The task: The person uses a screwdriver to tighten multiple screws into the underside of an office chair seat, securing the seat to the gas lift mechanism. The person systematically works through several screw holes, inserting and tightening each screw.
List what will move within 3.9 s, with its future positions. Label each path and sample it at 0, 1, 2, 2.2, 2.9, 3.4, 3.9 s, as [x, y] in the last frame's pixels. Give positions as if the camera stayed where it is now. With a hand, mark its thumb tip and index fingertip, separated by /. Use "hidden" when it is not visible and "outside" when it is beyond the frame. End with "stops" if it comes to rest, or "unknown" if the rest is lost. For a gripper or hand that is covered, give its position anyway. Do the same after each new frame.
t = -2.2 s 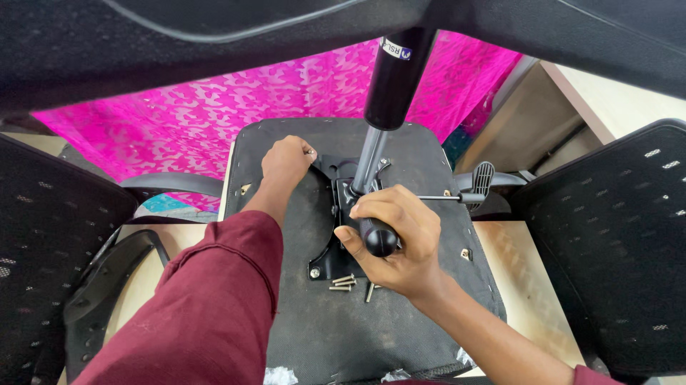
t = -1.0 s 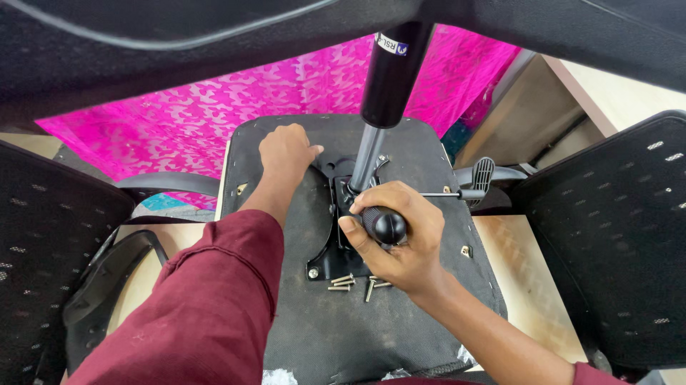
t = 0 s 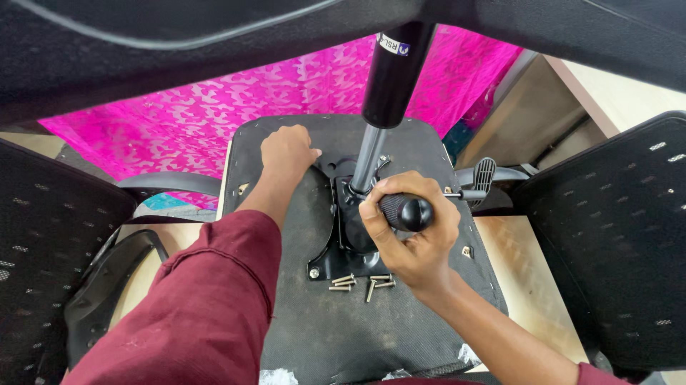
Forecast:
black-handled screwdriver: [401, 211] [384, 176] [262, 138] [256, 121] [273, 106] [325, 78] [300, 66]
left hand: [315, 155]/[305, 145] [313, 152]/[324, 114] [280, 131]/[241, 118] [267, 115]/[218, 97] [286, 101]/[242, 61] [339, 72]/[330, 47] [313, 57]/[302, 49]
right hand: [364, 201]/[386, 187] [347, 184]/[381, 158] [330, 214]/[338, 191] [333, 216]/[338, 207] [336, 213]/[340, 211] [334, 213]/[344, 210] [335, 212]/[346, 211]

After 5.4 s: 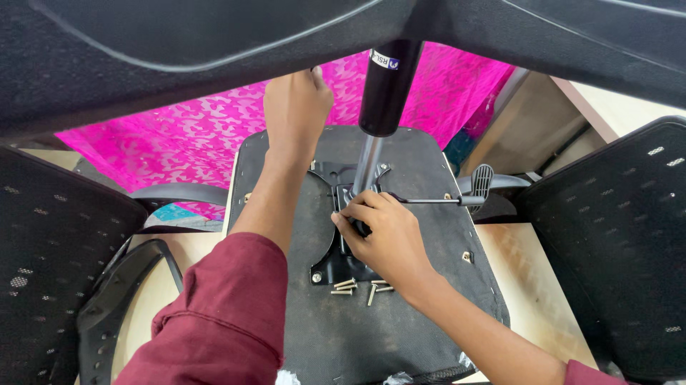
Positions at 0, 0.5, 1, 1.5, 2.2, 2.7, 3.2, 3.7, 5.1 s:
left hand: [320, 66]/[314, 64] [325, 66]/[312, 65] [320, 66]/[315, 63] [329, 73]/[317, 67] [333, 74]/[322, 61] [315, 69]/[310, 70] [324, 78]/[312, 71] [318, 71]/[311, 64] [317, 70]/[310, 69]

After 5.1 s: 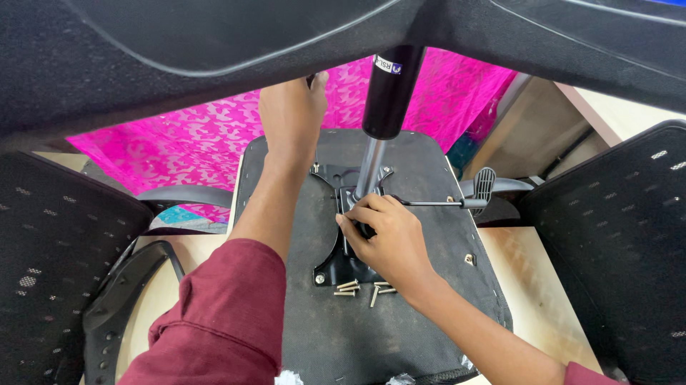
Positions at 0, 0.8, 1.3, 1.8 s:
black-handled screwdriver: [310, 81] [310, 87] [304, 107] [310, 100]
left hand: [318, 75]/[311, 74] [320, 76]/[316, 63] [316, 89]/[308, 73] [324, 88]/[316, 76]

